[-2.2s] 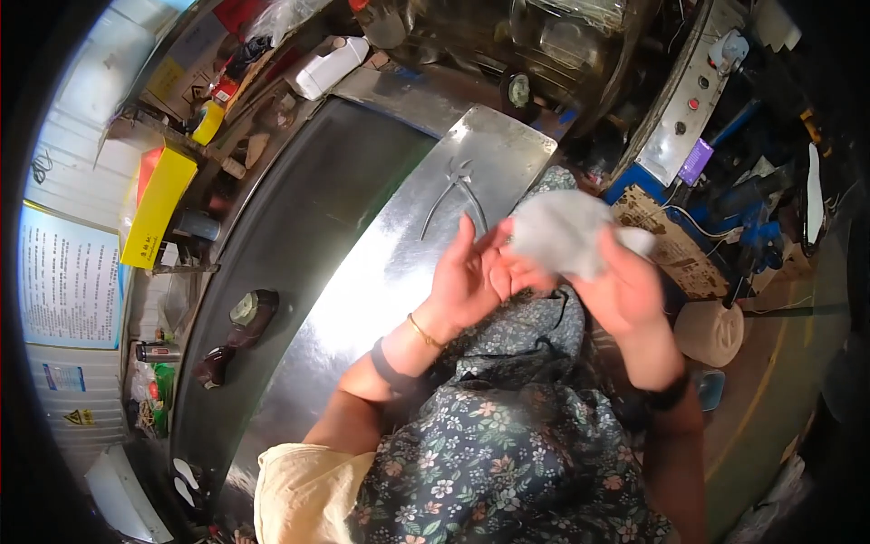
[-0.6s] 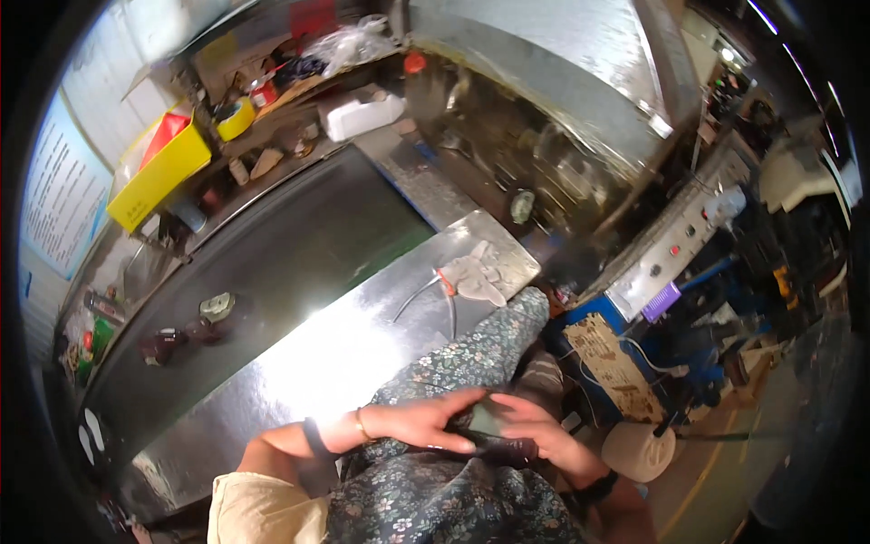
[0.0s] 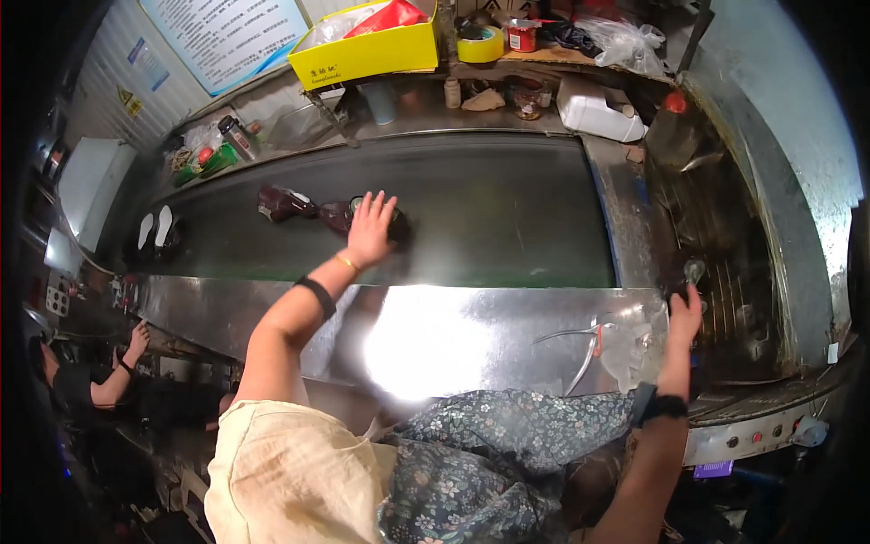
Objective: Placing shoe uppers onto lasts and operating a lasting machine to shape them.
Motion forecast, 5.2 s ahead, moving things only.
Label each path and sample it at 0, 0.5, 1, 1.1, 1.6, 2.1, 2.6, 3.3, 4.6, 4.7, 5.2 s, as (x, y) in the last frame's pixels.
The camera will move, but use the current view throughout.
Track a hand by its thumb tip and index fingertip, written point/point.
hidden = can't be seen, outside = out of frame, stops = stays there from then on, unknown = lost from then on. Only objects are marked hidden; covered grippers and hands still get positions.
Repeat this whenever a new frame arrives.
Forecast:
dark brown shoe on last: (687, 283) (693, 310) stops
dark brown shoe on last: (364, 220) (384, 212) (563, 538) (572, 531) (573, 499) (559, 483) (565, 477) (555, 461) (680, 534) outside hidden
left hand: (393, 246)/(394, 201) (382, 228)/(379, 191) (592, 355)/(628, 346) (622, 380)/(631, 399) (613, 427)/(618, 428) (594, 438)/(605, 419) (590, 436)/(599, 417) (583, 420)/(566, 406) (592, 439)/(604, 422) (564, 447)/(578, 430) (543, 450)/(549, 446)
right hand: (673, 297)/(683, 285) (584, 474)/(588, 465) (593, 456)/(653, 420) (618, 463)/(646, 444) (598, 450)/(615, 435) (598, 462)/(579, 446) (581, 450)/(583, 455) (563, 438)/(580, 429) (627, 533)/(672, 516) outside unknown

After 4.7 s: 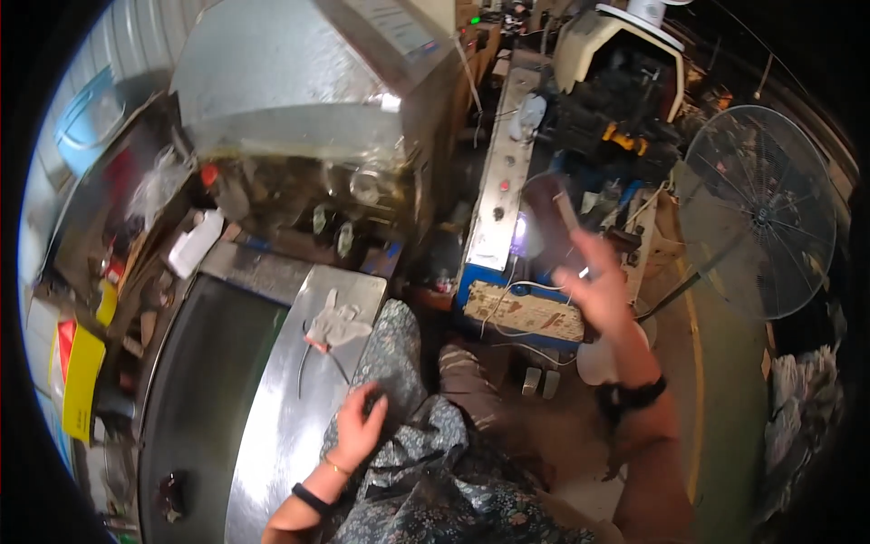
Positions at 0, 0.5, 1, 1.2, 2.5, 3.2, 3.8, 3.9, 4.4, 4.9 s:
dark brown shoe on last: (555, 228) (623, 170) (631, 170) (627, 176) (624, 145) (631, 154) (638, 162) stops
dark brown shoe on last: (171, 495) (171, 495) (171, 495) (171, 495) (171, 495) (169, 479) (297, 383) (344, 397) (412, 432) (404, 408)
left hand: (385, 403)/(376, 386) (398, 419)/(396, 412) (397, 416)/(395, 410) (398, 417)/(396, 411) (378, 418)/(380, 413) (178, 451)/(184, 492) (330, 449)/(306, 402) (337, 419)/(342, 385) (398, 358)/(413, 370) (397, 377)/(387, 349)
right hand: (559, 283)/(573, 240) (618, 204)/(624, 175) (619, 204)/(625, 177) (602, 213)/(615, 182) (618, 168)/(625, 148) (522, 373)/(529, 371) (343, 327)/(336, 291) (354, 341)/(352, 313) (397, 409)/(395, 384) (421, 380)/(417, 364)

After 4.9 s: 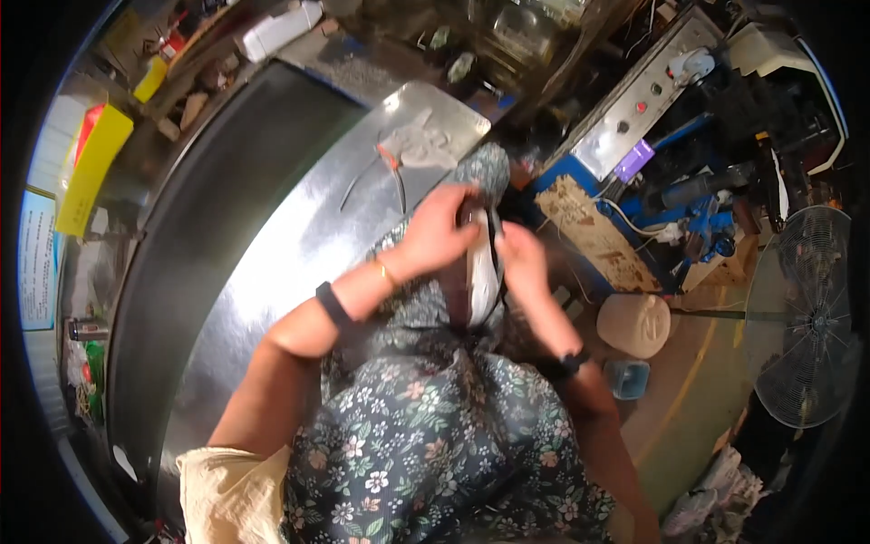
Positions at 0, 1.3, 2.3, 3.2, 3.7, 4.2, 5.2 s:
dark brown shoe on last: (776, 188) (776, 188) (761, 195) (453, 311) (490, 99) (500, 81) (500, 81)
dark brown shoe on last: (473, 267) (431, 259) (340, 213) (328, 221) (336, 207) (525, 159) (762, 189)
left hand: (470, 227)/(473, 192) (423, 200)/(414, 215) (339, 299)/(317, 252) (443, 288)/(426, 248) (348, 225)/(318, 199) (439, 250)/(422, 174) (416, 290)/(421, 272)
right hand: (489, 243)/(491, 224) (445, 228)/(458, 214) (720, 181)/(730, 174) (487, 296)/(470, 270) (480, 117)/(508, 102) (544, 224)/(551, 166) (733, 199)/(750, 189)

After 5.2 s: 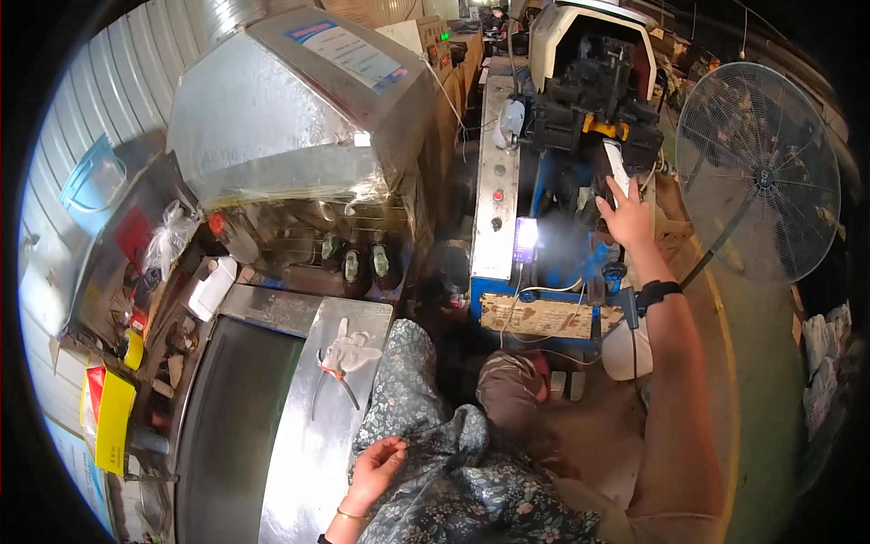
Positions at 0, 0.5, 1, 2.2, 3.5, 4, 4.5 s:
dark brown shoe on last: (613, 170) (606, 153) (604, 137) (608, 140) (612, 152) (542, 219) (411, 468)
left hand: (399, 454)/(398, 441) (398, 454)/(396, 442) (391, 452)/(389, 444) (391, 448)/(392, 447) (389, 443)/(390, 443) (407, 387)/(409, 368) (381, 448)/(376, 433)
right hand: (600, 203)/(609, 179) (598, 180)/(604, 157) (593, 153)/(606, 134) (589, 154)/(595, 127) (602, 180)/(616, 151) (531, 294)/(559, 245) (401, 424)/(390, 427)

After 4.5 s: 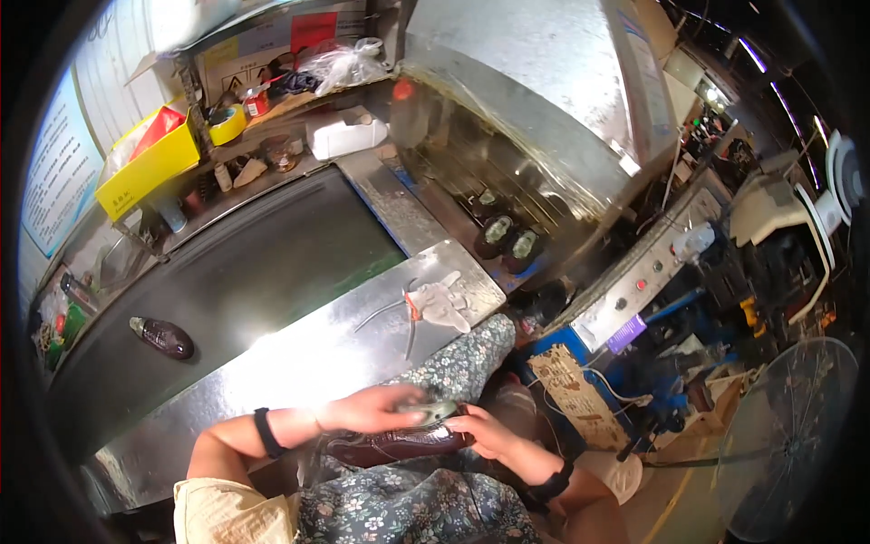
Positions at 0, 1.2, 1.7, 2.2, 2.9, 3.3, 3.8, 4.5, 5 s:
dark brown shoe on last: (401, 438) (448, 199) stops
dark brown shoe on last: (165, 337) (233, 300) (442, 440) (448, 424) (442, 426) (447, 416) (424, 405) (418, 404) (417, 387)
left hand: (406, 412)/(408, 393) (193, 332)/(221, 332) (463, 348)/(483, 369) (469, 388)/(470, 357) (452, 382)/(452, 363) (434, 344)/(449, 353) (415, 390)/(404, 395) (448, 338)/(437, 333) (385, 327)/(405, 331)
right hand: (450, 412)/(432, 403) (472, 363)/(468, 353) (451, 403)/(463, 378) (458, 407)/(467, 389) (454, 403)/(462, 402) (458, 403)/(463, 386) (440, 389)/(450, 377) (464, 329)/(466, 330) (421, 426)/(434, 376)

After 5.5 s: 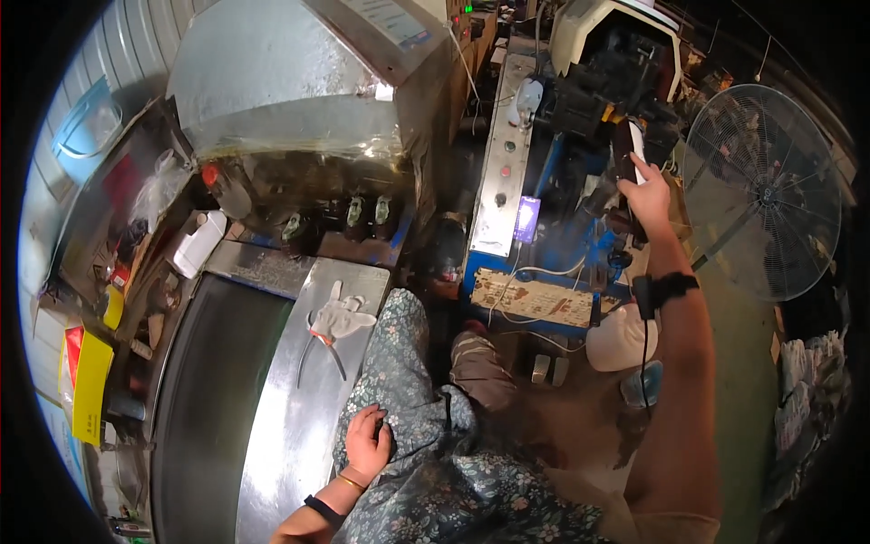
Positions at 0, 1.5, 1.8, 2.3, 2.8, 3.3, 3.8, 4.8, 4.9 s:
dark brown shoe on last: (631, 156) (620, 134) (623, 130) (624, 130) (621, 126) (622, 125) (622, 125) (477, 275) (400, 351)
left hand: (385, 430)/(384, 417) (379, 424)/(378, 415) (380, 427)/(376, 416) (511, 520)/(687, 379) outside/(713, 514) outside/(672, 511) outside/(622, 540) (386, 317)/(414, 307) (355, 313)/(392, 303)
right hand: (623, 182)/(632, 154) (609, 162)/(615, 131) (613, 153)/(618, 123) (615, 152)/(620, 123) (611, 143)/(618, 115) (612, 139)/(617, 112) (613, 139)/(619, 114) (487, 348)/(509, 285) (442, 404)/(437, 338)

